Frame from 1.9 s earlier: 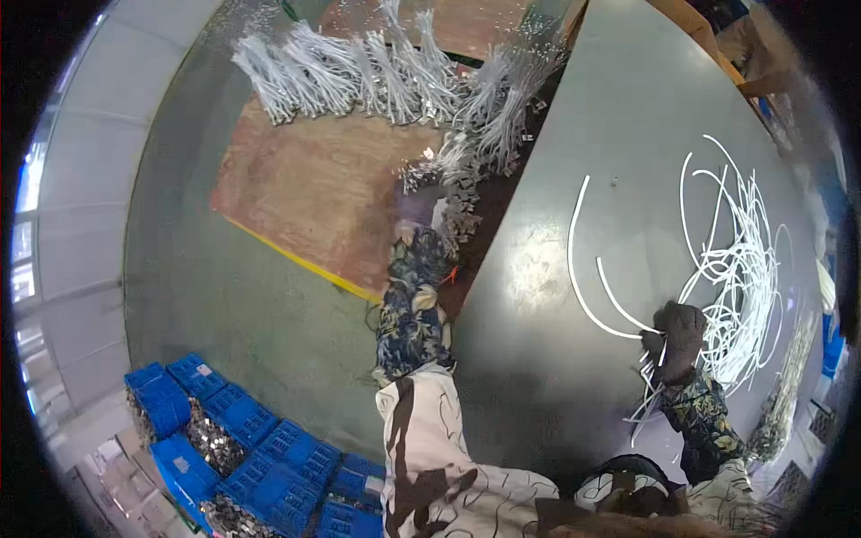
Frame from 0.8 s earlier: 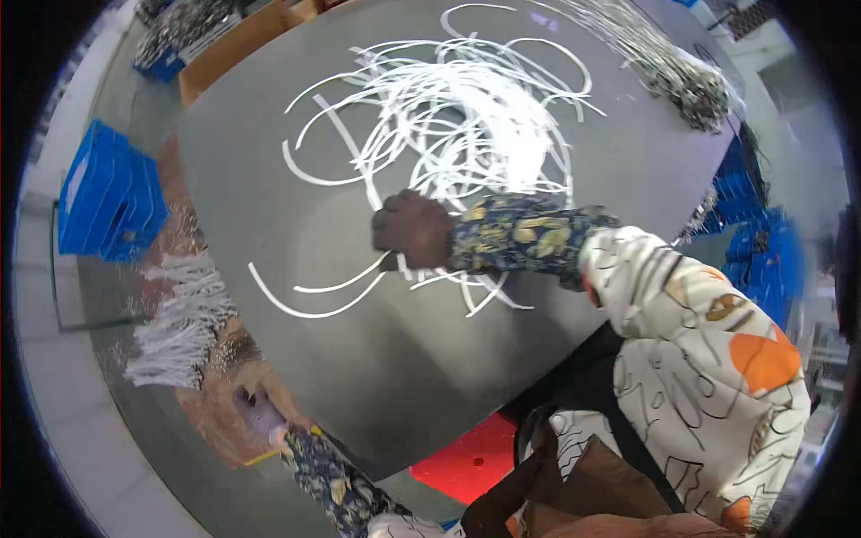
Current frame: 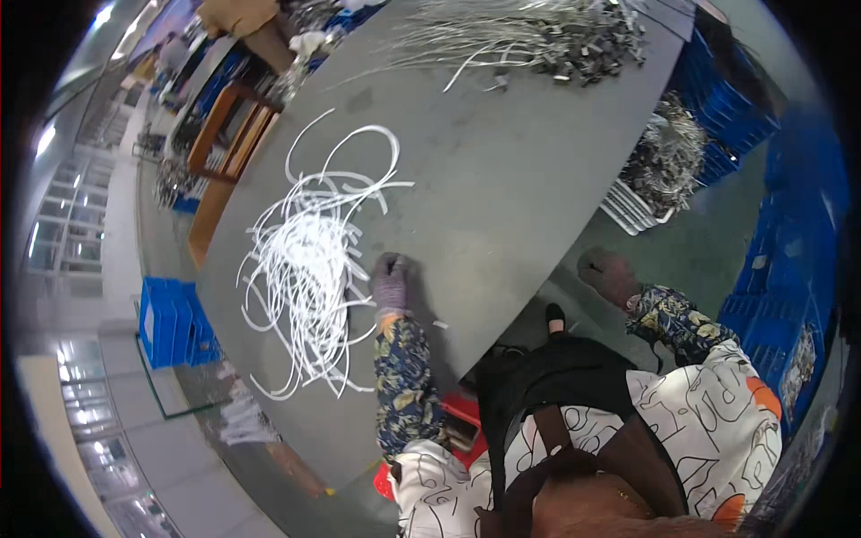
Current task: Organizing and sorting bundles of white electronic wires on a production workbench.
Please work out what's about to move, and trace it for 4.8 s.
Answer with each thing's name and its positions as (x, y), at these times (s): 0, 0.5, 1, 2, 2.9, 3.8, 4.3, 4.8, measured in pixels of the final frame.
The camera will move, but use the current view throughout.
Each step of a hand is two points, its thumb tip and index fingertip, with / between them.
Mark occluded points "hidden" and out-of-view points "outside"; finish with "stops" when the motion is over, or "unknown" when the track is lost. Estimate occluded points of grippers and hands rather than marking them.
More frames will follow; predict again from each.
thin wire with metal connector: hidden hidden (497, 122) (557, 189) (603, 203) (596, 183) (551, 146) (566, 169)
white tube: hidden hidden (369, 201) (414, 76) (488, 94) (510, 102) (527, 108) (536, 127)
left hand: (401, 260)/(398, 260) (382, 210)/(375, 215) (370, 218)/(370, 223) (454, 79)/(456, 86) (562, 152)/(576, 155) (553, 133)/(558, 139) (587, 161)/(591, 164) (563, 135)/(570, 142)
right hand: (581, 271)/(583, 264) (540, 160)/(539, 152) (539, 152)/(539, 147) (669, 255)/(665, 250) (675, 227)/(672, 222) (675, 225)/(669, 219) (626, 190)/(615, 182) (654, 212)/(647, 207)

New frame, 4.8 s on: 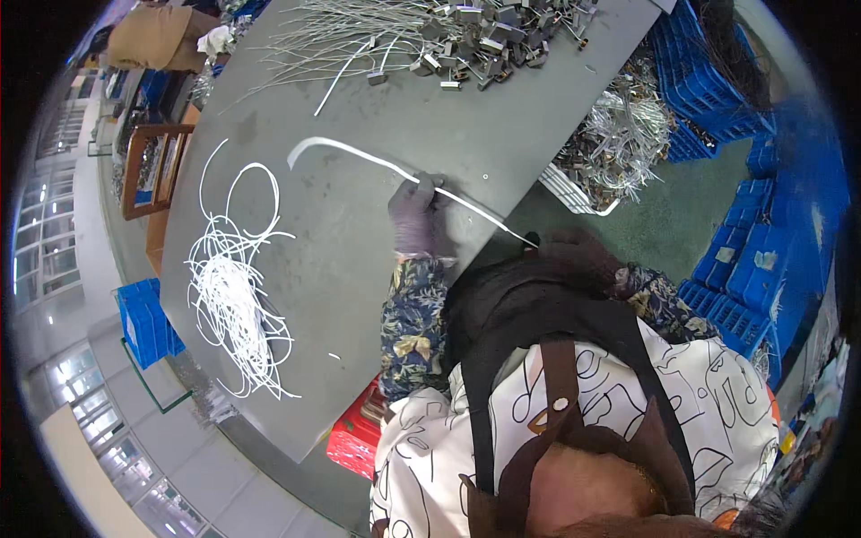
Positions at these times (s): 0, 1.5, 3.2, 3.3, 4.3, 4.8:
thin wire with metal connector: (451, 196) (393, 173) (322, 157) stops
white tube: (397, 169) (372, 162) (322, 157) stops
thin wire with metal connector: hidden hidden hidden hidden (393, 97) (483, 214)
white tube: hidden hidden (253, 169) (253, 169) (317, 137) (337, 108)
left hand: (430, 176)/(441, 181) (424, 181)/(435, 192) (284, 216)/(282, 217) (286, 210)/(283, 212) (382, 196)/(376, 186) (365, 140)/(373, 138)
right hand: (546, 261)/(541, 252) (517, 245)/(512, 234) (404, 236)/(401, 226) (403, 236)/(401, 226) (425, 156)/(437, 159) (585, 303)/(588, 294)

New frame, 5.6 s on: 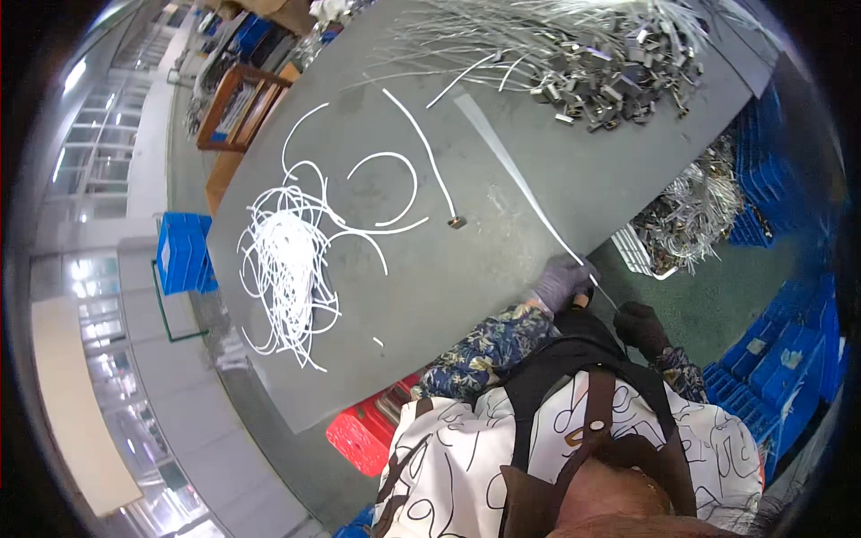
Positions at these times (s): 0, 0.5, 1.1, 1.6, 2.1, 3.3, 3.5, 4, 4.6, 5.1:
thin wire with metal connector: (538, 215) (457, 152) (459, 167) stops
white tube: (522, 186) (457, 152) (459, 167) stops
thin wire with metal connector: hidden hidden (589, 111) (600, 129) (592, 256) (576, 265) (575, 262) (575, 270) (519, 207) (461, 161)
white tube: (405, 161) (405, 161) (376, 163) (499, 148) (519, 136) (441, 135) (439, 133) (447, 141) (488, 181) (461, 161)
left hand: (581, 260)/(579, 255) (455, 210)/(451, 199) (409, 220)/(412, 218) (532, 204)/(537, 208) (559, 180)/(565, 181) (485, 151)/(487, 151) (480, 148)/(481, 152) (482, 165)/(484, 168) (570, 241)/(571, 240) (464, 208)/(460, 209)
right hand: (621, 313)/(623, 323) (513, 227)/(517, 217) (584, 148)/(590, 147) (579, 199)/(584, 185) (621, 358)/(626, 354) (652, 377)/(652, 380) (649, 373)/(651, 375) (651, 380)/(651, 379) (632, 335)/(633, 333) (558, 224)/(568, 202)

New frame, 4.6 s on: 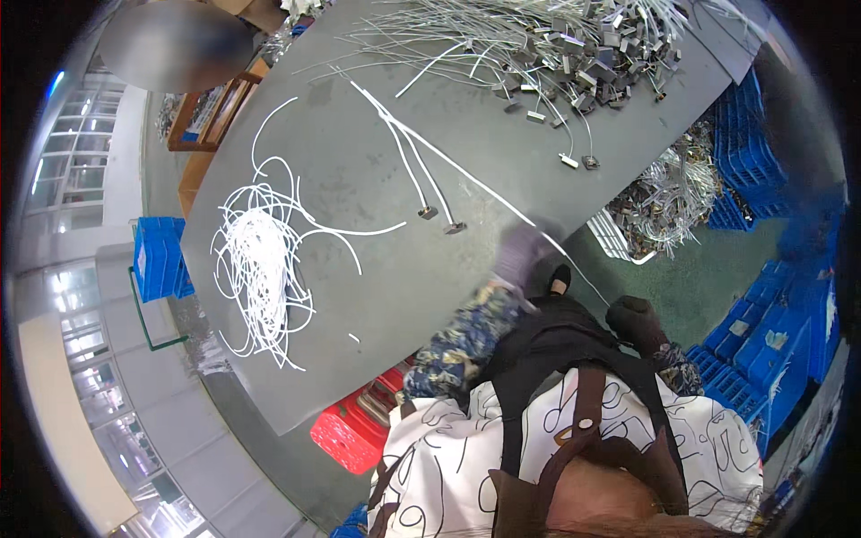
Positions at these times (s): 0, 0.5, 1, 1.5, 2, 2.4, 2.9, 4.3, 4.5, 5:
thin wire with metal connector: (491, 192) (428, 147) stops
white tube: (457, 167) (428, 147) stops
thin wire with metal connector: (546, 102) (546, 102) (527, 110) (554, 133) (562, 238) (564, 233) (526, 210) (434, 132) stops
white tube: (339, 231) (339, 231) (344, 229) (366, 187) (435, 117) (402, 110) (489, 167) (434, 132) stops
thin wire with metal connector: hidden hidden hidden hidden hidden hidden hidden (543, 237) (545, 240) (516, 217)
white tube: hidden hidden hidden hidden (344, 225) (344, 225) (344, 225) (410, 129) (378, 122) (468, 176)
left hand: (545, 227)/(546, 225) (434, 195)/(430, 197) (397, 220)/(389, 235) (427, 209)/(430, 204) (492, 151)/(495, 150) (446, 110)/(452, 114) (530, 207)/(533, 205) (462, 155)/(467, 155) (413, 122)/(419, 124) (538, 209)/(538, 217)
right hand: (613, 320)/(613, 319) (531, 209)/(542, 187) (553, 181)/(561, 169) (594, 229)/(591, 230) (632, 352)/(635, 346) (640, 340)/(643, 345) (622, 310)/(622, 318) (615, 334)/(619, 337) (628, 340)/(631, 348) (612, 322)/(616, 323)

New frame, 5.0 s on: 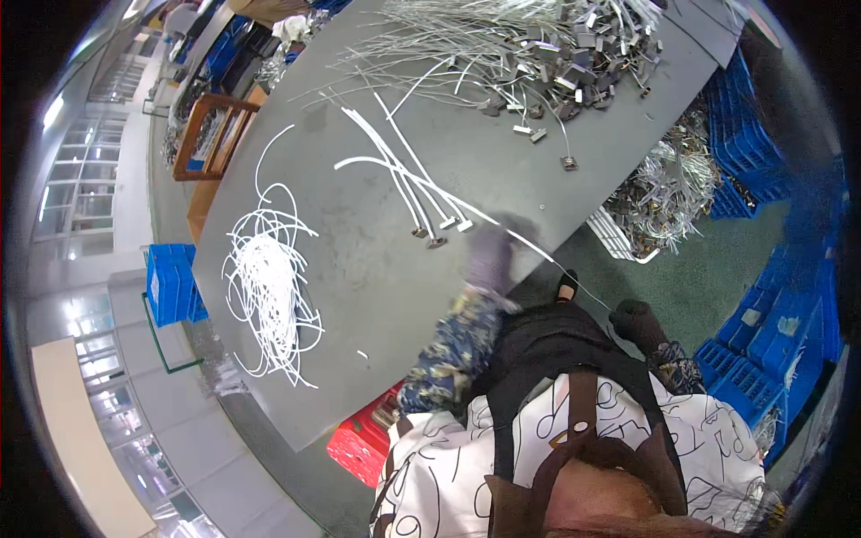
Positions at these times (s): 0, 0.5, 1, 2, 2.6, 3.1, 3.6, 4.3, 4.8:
thin wire with metal connector: (504, 229) (368, 184) stops
white tube: (447, 195) (378, 190) stops
thin wire with metal connector: hidden hidden (571, 124) (553, 234) (504, 181) (399, 162) (402, 170) stops
white tube: hidden hidden (312, 192) (392, 119) (491, 165) (408, 166) (411, 176) stops
white tube: hidden hidden (303, 209) (393, 136) (484, 205) (359, 173) (405, 170) (378, 142) (381, 157)
thin wire with metal connector: hidden hidden hidden hidden hidden hidden (526, 126) (539, 232) (538, 244)
left hand: (521, 220)/(524, 227) (384, 205)/(373, 201) (370, 209)/(376, 206) (443, 121)/(449, 125) (562, 243)/(561, 245) (441, 189)/(444, 196) (491, 203)/(494, 207) (423, 145)/(428, 149) (430, 171)/(436, 171)
right hand: (612, 324)/(616, 325) (526, 209)/(537, 182) (584, 162)/(588, 165) (631, 342)/(634, 350) (605, 316)/(603, 307) (500, 242)/(504, 213) (555, 196)/(559, 182) (636, 345)/(637, 339) (637, 350)/(639, 342)

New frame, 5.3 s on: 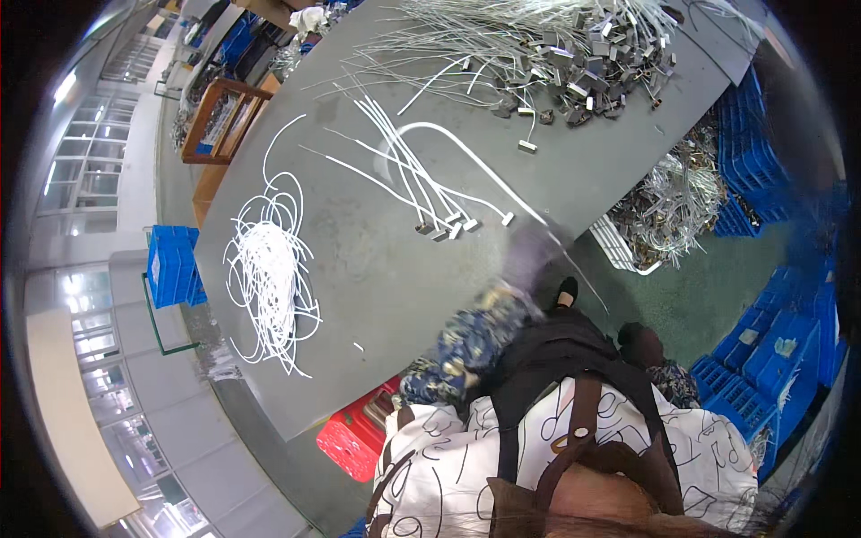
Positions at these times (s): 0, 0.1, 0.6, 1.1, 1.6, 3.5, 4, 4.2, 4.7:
pile of white tubes: (269, 276) (269, 276) (269, 276) (269, 276) (269, 276) (269, 276) (266, 270) (258, 247) (272, 259)
white tube: (451, 136) (494, 169) (433, 133) (393, 170) stops
thin wire with metal connector: (538, 219) (526, 203) (430, 134) (393, 170) stops
thin wire with metal connector: hidden hidden hidden (559, 102) (560, 182) (465, 137) (447, 132) stops
white tube: hidden hidden hidden (324, 234) (470, 180) (469, 136) (447, 132) stops
left hand: (552, 243)/(553, 235) (585, 270)/(590, 270) (468, 191)/(470, 185) (350, 254)/(347, 254) (544, 205)/(548, 204) (480, 170)/(478, 173) (300, 285)/(283, 287) (272, 251)/(258, 254) (321, 275)/(320, 277)
right hand: (622, 350)/(623, 339) (626, 346)/(625, 338) (527, 241)/(527, 206) (552, 154)/(555, 153) (571, 281)/(571, 272) (547, 225)/(551, 202) (540, 129)/(543, 105) (541, 127)/(547, 104) (548, 115)/(563, 106)

